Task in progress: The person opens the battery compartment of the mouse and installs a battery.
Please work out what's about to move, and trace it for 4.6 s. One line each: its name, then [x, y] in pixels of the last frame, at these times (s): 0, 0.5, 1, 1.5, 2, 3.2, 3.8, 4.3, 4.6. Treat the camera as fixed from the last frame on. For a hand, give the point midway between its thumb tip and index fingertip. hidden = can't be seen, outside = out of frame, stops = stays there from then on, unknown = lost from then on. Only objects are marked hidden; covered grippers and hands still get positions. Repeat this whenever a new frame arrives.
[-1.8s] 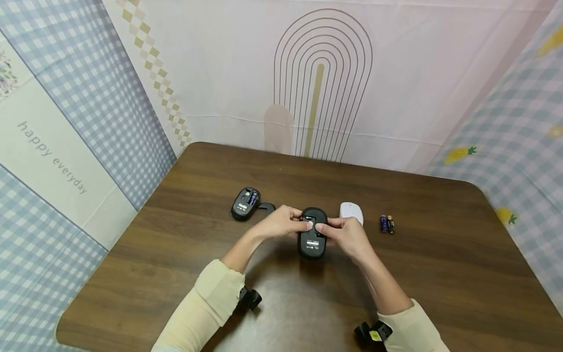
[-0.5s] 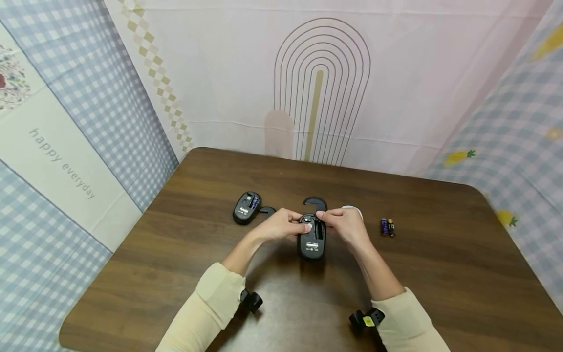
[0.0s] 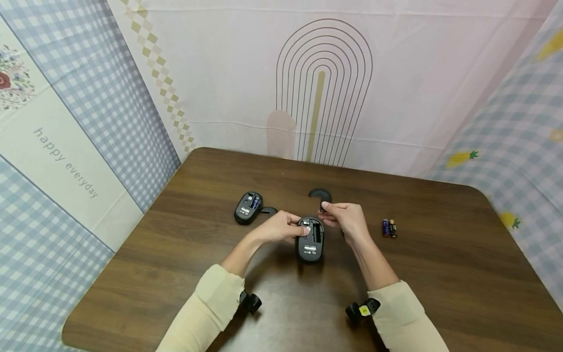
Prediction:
black wireless mouse: [310, 240] [312, 252] [314, 257] [315, 257] stops
black battery cover: [323, 195] [316, 208] [315, 212] stops
left hand: [311, 232] [315, 243] [316, 248] stops
right hand: [323, 206] [319, 216] [318, 219] [319, 223] [319, 225] [321, 225] [366, 216] [389, 226] [387, 226]

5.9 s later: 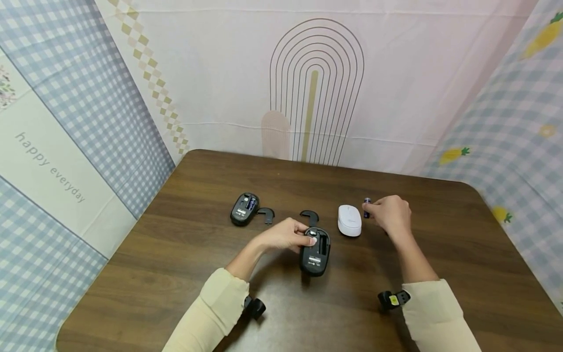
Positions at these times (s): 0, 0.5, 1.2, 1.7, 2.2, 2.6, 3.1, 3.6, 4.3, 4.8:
black wireless mouse: [315, 251] [313, 249] [314, 248] [313, 246] [312, 243] [310, 241] stops
blue-purple AA battery: [367, 207] [346, 209] [334, 218] [323, 224] [319, 228] stops
left hand: [317, 243] [315, 241] [316, 239] [315, 236] [313, 233] stops
right hand: [368, 209] [347, 210] [335, 219] [324, 225] [320, 230] [319, 232] [320, 233] [320, 231] [321, 218] [320, 220]

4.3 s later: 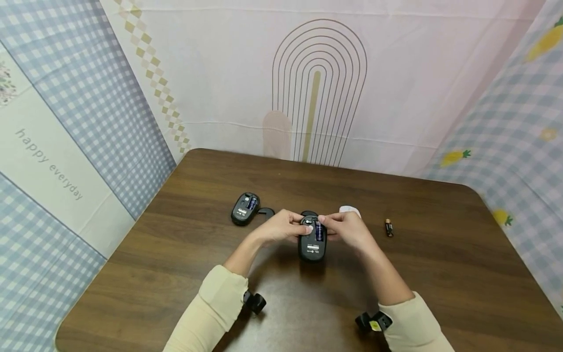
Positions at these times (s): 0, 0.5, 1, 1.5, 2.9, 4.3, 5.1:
black wireless mouse: [312, 239] [312, 238] [311, 239] [312, 239] [310, 237] [297, 215] [290, 212]
blue-purple AA battery: [318, 231] [319, 231] [318, 233] [319, 233] [317, 232] [303, 209] [297, 206]
left hand: [314, 229] [313, 229] [312, 230] [314, 230] [311, 229] [296, 202] [291, 200]
right hand: [322, 219] [321, 220] [319, 222] [322, 222] [318, 220] [337, 220] [342, 226]

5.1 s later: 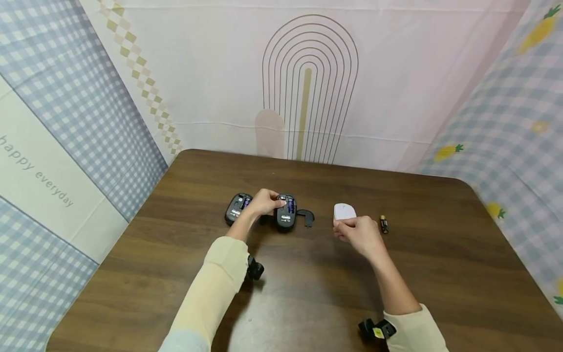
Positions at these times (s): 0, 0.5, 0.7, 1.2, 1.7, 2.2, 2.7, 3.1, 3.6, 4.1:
left hand: [285, 199] [286, 203] [286, 203] [285, 200] [283, 195] [309, 194] [336, 212] [342, 219] [343, 221] [340, 216]
right hand: [337, 224] [338, 226] [338, 225] [341, 225] [355, 223] [366, 216] [357, 218] [353, 221] stops

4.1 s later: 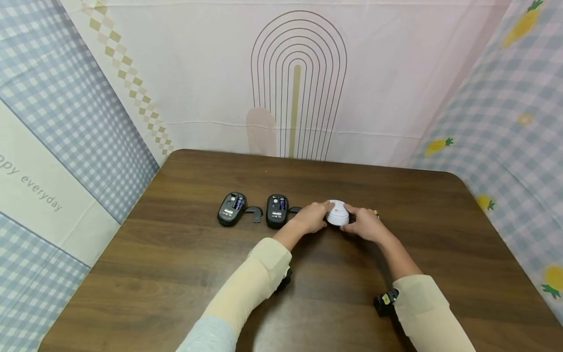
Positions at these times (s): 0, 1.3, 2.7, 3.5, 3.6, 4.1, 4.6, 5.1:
white wireless mouse: [337, 213] [333, 212] [330, 220] [320, 219] [321, 220] stops
white battery cover: hidden [338, 199] [332, 204] [325, 201] [326, 202] [327, 198] stops
left hand: [333, 213] [332, 205] [326, 213] [317, 211] stops
right hand: [344, 215] [345, 204] [339, 210] [328, 207] [327, 208] [329, 206] stops

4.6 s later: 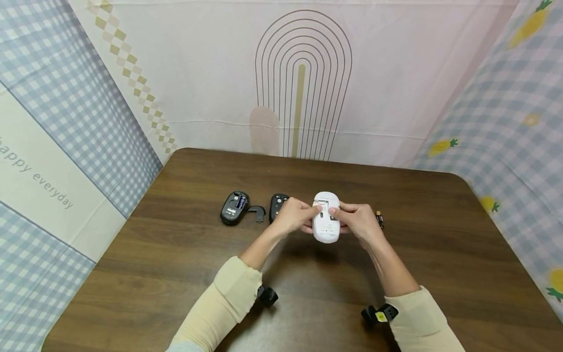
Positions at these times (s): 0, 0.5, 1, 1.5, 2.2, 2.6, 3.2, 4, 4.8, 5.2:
white wireless mouse: [326, 221] [327, 222] [328, 221] [329, 222] [330, 225] [330, 225] [330, 234] [330, 240] stops
white battery cover: [331, 198] [332, 196] [333, 194] [335, 191] [335, 193] [335, 192] [341, 192] [353, 206] [354, 210] [355, 212]
left hand: [323, 213] [323, 214] [324, 215] [325, 215] [327, 217] [326, 217] [327, 227] [326, 233] stops
right hand: [333, 206] [334, 206] [335, 205] [335, 204] [338, 204] [337, 203] [341, 201] [353, 212] [356, 216] [356, 218]

